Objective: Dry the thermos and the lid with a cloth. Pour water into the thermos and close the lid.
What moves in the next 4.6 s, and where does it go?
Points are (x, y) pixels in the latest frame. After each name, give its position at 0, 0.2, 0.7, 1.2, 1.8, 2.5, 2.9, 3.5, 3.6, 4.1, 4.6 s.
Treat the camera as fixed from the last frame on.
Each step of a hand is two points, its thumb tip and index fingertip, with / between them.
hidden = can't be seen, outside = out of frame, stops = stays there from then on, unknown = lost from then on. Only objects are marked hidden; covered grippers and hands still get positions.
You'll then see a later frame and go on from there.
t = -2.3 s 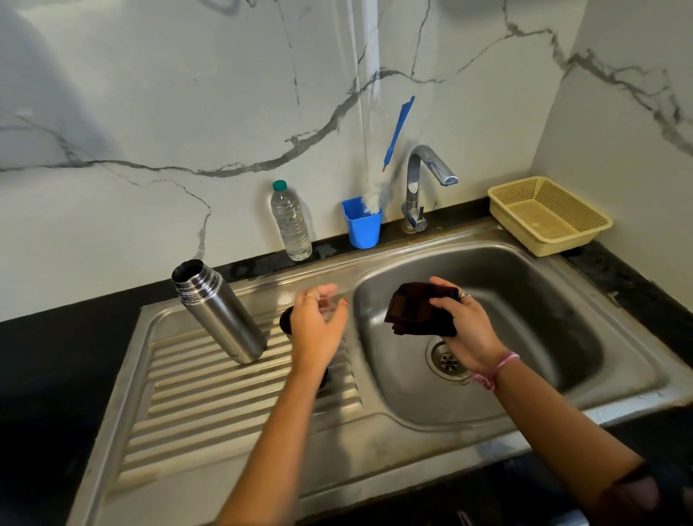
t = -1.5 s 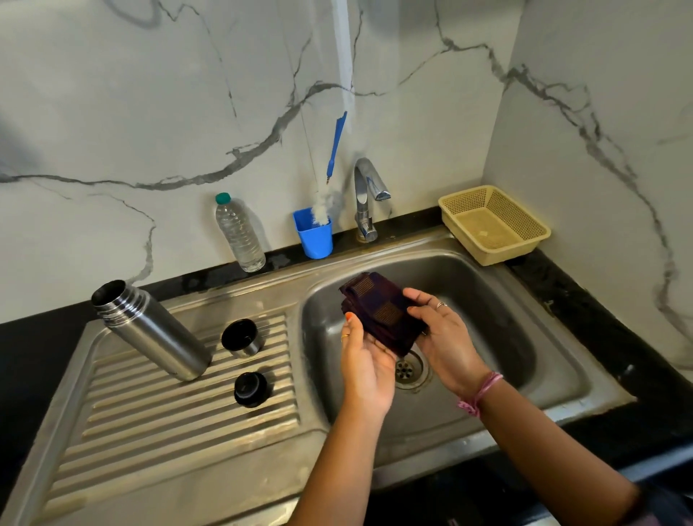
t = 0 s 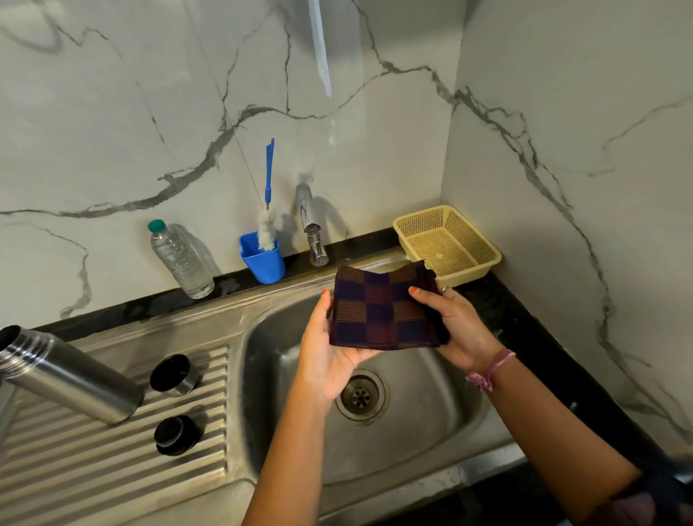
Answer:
dark checkered cloth: (384, 310) (395, 318) (413, 303) (425, 293) (438, 248) stops
left hand: (334, 294)/(364, 290) (354, 313)/(372, 306) (388, 346)/(373, 315) (393, 331)/(379, 297) (397, 251)/(394, 240) (422, 226)/(421, 227) (400, 230)/(395, 225) (324, 286)/(328, 274) (294, 302)/(300, 289) (155, 354)/(154, 338) (140, 329)/(134, 315)
right hand: (410, 291)/(402, 281) (414, 298)/(411, 287) (427, 276)/(432, 263) (446, 270)/(453, 254) (467, 247)/(470, 239) (477, 241)/(471, 260) (474, 248)/(469, 253) (411, 265)/(405, 258) (385, 279)/(378, 270) (255, 306)/(248, 305) (175, 247)/(173, 241)

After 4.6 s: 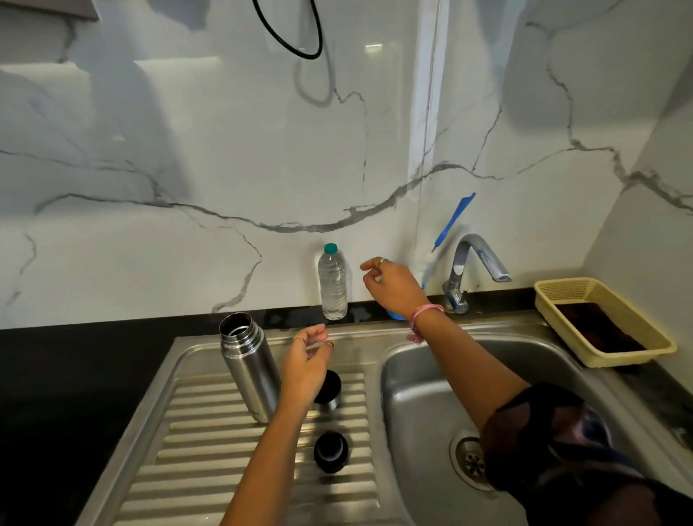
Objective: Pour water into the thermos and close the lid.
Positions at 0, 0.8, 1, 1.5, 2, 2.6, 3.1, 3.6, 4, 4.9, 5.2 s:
clear plastic water bottle: (332, 285) (336, 291) (347, 291) (394, 315) (419, 346) (430, 353) (428, 359) (427, 374) (420, 379) (349, 369) (345, 372)
teal bottle cap: (330, 248) (339, 258) (349, 246) (398, 244) (447, 277) (466, 283) (463, 293) (481, 321) (465, 325) (388, 508) outside
left hand: (330, 340)/(326, 326) (332, 333)/(325, 317) (348, 336)/(327, 314) (433, 373)/(388, 327) (446, 417)/(413, 361) (457, 416)/(419, 363) (463, 448)/(429, 384) (454, 464)/(422, 396) (446, 470)/(414, 398) (372, 457)/(345, 408) (366, 459)/(343, 410)
right hand: (370, 274)/(363, 268) (332, 265)/(332, 254) (338, 252)/(341, 241) (384, 256)/(384, 238) (440, 288)/(426, 266) (452, 289)/(445, 282) (465, 293)/(442, 284) (479, 336)/(442, 299) (469, 343)/(446, 316) outside/(381, 497) outside

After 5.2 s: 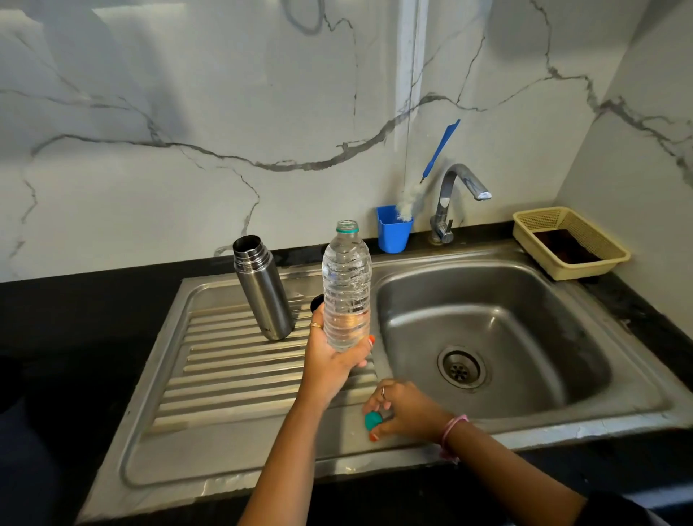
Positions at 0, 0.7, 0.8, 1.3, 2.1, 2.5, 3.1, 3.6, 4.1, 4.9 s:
clear plastic water bottle: (346, 289) (357, 279) (365, 276) (368, 285) (381, 279) (419, 263) (511, 243) (545, 236) (561, 224) (570, 211)
steel thermos: (264, 290) (264, 290) (264, 290) (264, 290) (264, 288) (299, 243) (422, 279) (450, 288) (457, 289) (456, 291)
left hand: (370, 343)/(347, 312) (379, 339)/(355, 300) (384, 337)/(359, 296) (333, 310)/(296, 282) (290, 289)/(254, 278) (332, 251)/(296, 232) (453, 294)/(415, 270) (479, 302)/(439, 277) (485, 303)/(447, 276) (485, 306)/(449, 280)
right hand: (370, 435)/(363, 409) (361, 290)/(361, 253) (347, 297)/(349, 262) (345, 292)/(349, 272) (360, 284)/(367, 267) (400, 268)/(403, 249) (488, 259)/(488, 229) (527, 257)/(514, 216) (542, 239)/(524, 191) (552, 228)/(533, 179)

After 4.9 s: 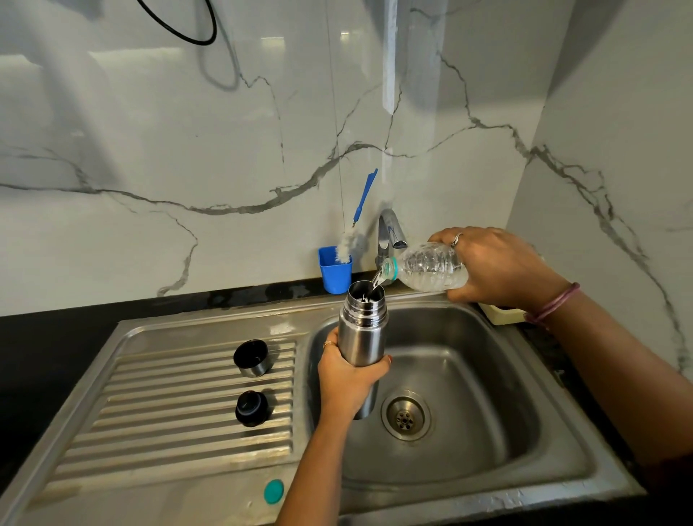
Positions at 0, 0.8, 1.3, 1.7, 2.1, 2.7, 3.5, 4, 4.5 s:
clear plastic water bottle: (460, 268) (469, 257) (473, 250) (473, 244) (473, 240) (474, 235) (476, 226) (475, 222) (476, 216)
right hand: (443, 286)/(426, 234) (442, 278)/(429, 225) (448, 271)/(434, 218) (451, 265)/(433, 214) (451, 261)/(437, 213) (455, 256)/(442, 210) (465, 245)/(442, 199) (463, 240)/(440, 197) (470, 222)/(436, 192)

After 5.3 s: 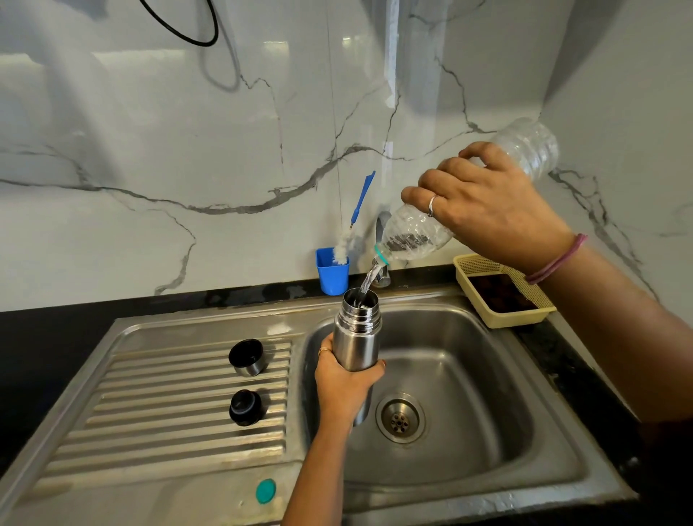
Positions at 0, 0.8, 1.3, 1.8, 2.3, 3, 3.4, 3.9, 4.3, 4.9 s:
clear plastic water bottle: (463, 198) (448, 187) (426, 220) (363, 260) (306, 284) (286, 313) (289, 321) (297, 330) (309, 354) (332, 394)
steel thermos: (356, 354) (354, 349) (342, 344) (282, 336) (190, 333) (172, 353) stops
left hand: (386, 367)/(350, 334) (384, 364)/(348, 333) (371, 359)/(337, 330) (316, 349)/(282, 325) (220, 343)/(189, 320) (201, 359)/(172, 340) (200, 362)/(173, 344) (203, 375)/(166, 344) (218, 447)/(191, 418) (282, 497)/(278, 472)
right hand: (446, 186)/(413, 182) (431, 184)/(393, 178) (412, 214)/(383, 198) (346, 279)/(340, 235) (288, 304)/(298, 254) (262, 327)/(283, 287) (270, 334)/(288, 295) (276, 345)/(295, 308) (288, 370)/(307, 333) (310, 407)/(330, 368)

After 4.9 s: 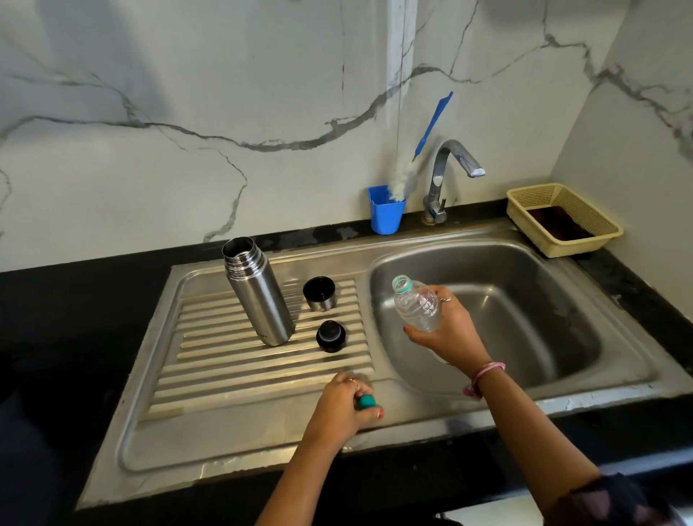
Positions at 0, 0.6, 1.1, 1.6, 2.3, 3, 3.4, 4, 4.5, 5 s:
clear plastic water bottle: (426, 317) (440, 307) (456, 307) (459, 320) (393, 246) (330, 229) stops
teal bottle cap: (366, 402) (403, 269) (413, 255) (420, 253) (385, 200) (330, 194) stops
black thermos stopper: (331, 336) (331, 336) (331, 336) (331, 336) (331, 336) (331, 336) (331, 336) (331, 336) (331, 336) (352, 322)
left hand: (384, 407)/(373, 388) (400, 269)/(394, 260) (409, 253)/(412, 247) (413, 257)/(414, 243) (268, 334)/(265, 325) (233, 315)/(230, 306) (237, 316)/(235, 308) (241, 322)/(236, 313) (281, 319)/(237, 304) (296, 309)/(255, 294)
right hand: (405, 330)/(419, 294) (414, 324)/(427, 279) (422, 320)/(429, 278) (428, 328)/(422, 303) (384, 254)/(395, 229) (326, 235)/(341, 213) (321, 237)/(337, 214) (342, 265)/(353, 238) (322, 360)/(326, 312) (346, 342)/(350, 311)

